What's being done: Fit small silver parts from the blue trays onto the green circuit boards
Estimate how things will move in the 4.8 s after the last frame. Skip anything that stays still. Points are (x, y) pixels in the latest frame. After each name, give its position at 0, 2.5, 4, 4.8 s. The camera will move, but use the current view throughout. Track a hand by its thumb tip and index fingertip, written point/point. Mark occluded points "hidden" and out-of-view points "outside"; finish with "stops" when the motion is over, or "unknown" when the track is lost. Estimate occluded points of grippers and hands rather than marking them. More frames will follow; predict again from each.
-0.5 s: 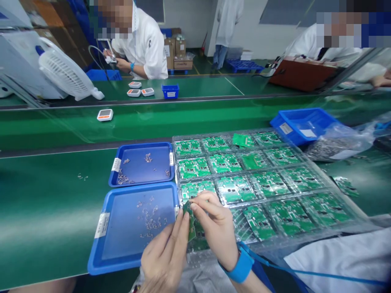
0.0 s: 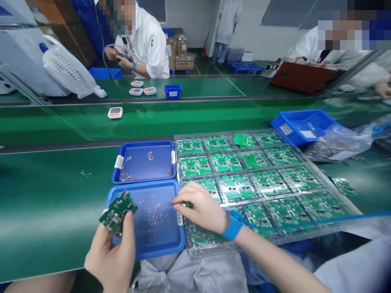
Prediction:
green circuit board: (118, 212) (146, 204) (163, 210) (174, 218)
left hand: (130, 212)/(122, 208) (152, 205)/(151, 207) (175, 224)/(178, 219) (176, 232)/(187, 238)
right hand: (173, 205)/(170, 204) (154, 212)/(156, 205) (185, 208)/(183, 215) (186, 200)/(185, 211)

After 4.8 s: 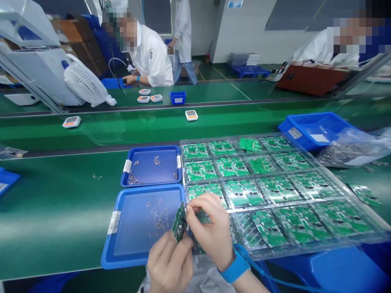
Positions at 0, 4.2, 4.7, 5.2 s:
green circuit board: (180, 222) hidden (163, 225) (191, 234)
right hand: (192, 204)/(190, 215) (158, 173)/(159, 168) (171, 176)/(163, 177) (215, 224)/(215, 221)

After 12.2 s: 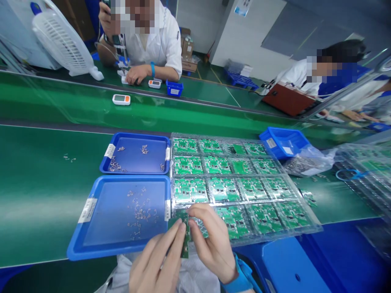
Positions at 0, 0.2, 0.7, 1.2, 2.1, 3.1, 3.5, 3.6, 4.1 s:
green circuit board: (183, 234) (178, 235) (182, 237) (190, 250) (107, 232) (116, 219) (147, 220) (148, 220) (154, 230)
small silver part: (188, 216) (195, 220) (191, 218) (191, 224) hidden hidden hidden hidden hidden
left hand: (171, 243)/(183, 229) (174, 239)/(181, 228) (177, 241)/(183, 231) (175, 255)/(188, 238) (114, 235)/(109, 222) (120, 223)/(104, 207) (151, 227)/(155, 225) (152, 228)/(157, 229) (154, 234)/(157, 245)
right hand: (192, 221)/(185, 219) (201, 219)/(195, 220) (197, 222)/(190, 221) (197, 227)/(188, 223) (160, 214)/(161, 212) (154, 209)/(157, 211) (160, 226)/(163, 230) (160, 227)/(163, 230) (173, 216)/(177, 225)

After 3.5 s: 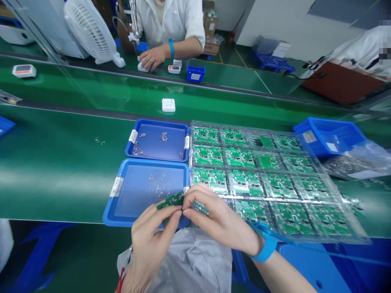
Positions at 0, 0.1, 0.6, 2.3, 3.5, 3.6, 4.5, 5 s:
green circuit board: (171, 202) (172, 202) (178, 212) hidden hidden hidden hidden hidden
green circuit board: (264, 142) (264, 142) (264, 142) (265, 139) (244, 181) (226, 205) (178, 216) (175, 214)
left hand: (175, 209)/(179, 207) (176, 210)/(181, 211) (177, 215)/(182, 226) unknown
right hand: (184, 209)/(187, 213) (184, 210)/(187, 213) (197, 201)/(201, 211) (269, 132)/(274, 134) (261, 173)/(256, 179) (252, 213)/(241, 213) (178, 152)/(179, 152) (170, 149)/(175, 147)

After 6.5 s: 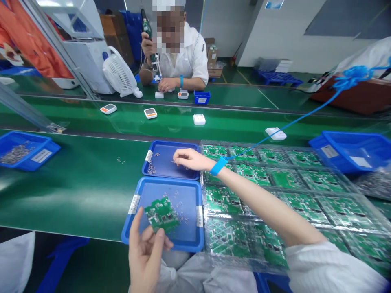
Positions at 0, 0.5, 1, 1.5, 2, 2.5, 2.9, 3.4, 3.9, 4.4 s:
green circuit board: (162, 216) (162, 190) (164, 190) (168, 189) (172, 188) (170, 194) (170, 195) (170, 197) (173, 200) (174, 200)
small silver part: (175, 162) (175, 187) (178, 190) (180, 190) (182, 191) (183, 197) (183, 197) (184, 199) (188, 202) (187, 207)
left hand: (161, 225)/(147, 208) (165, 196)/(169, 192) (171, 191)/(173, 188) (173, 190)/(176, 188) (176, 190)/(178, 190) (176, 196)/(178, 194) (173, 197)/(179, 193) (172, 199)/(181, 195) (174, 202)/(183, 200) (175, 204)/(183, 202)
right hand: (174, 161)/(176, 164) (174, 188)/(176, 191) (178, 191)/(179, 194) (182, 191)/(186, 196) (183, 193)/(190, 194) (184, 199)/(189, 203) (184, 198)/(186, 203) (186, 197)/(192, 203) (189, 200)/(196, 207) (191, 207)/(190, 213)

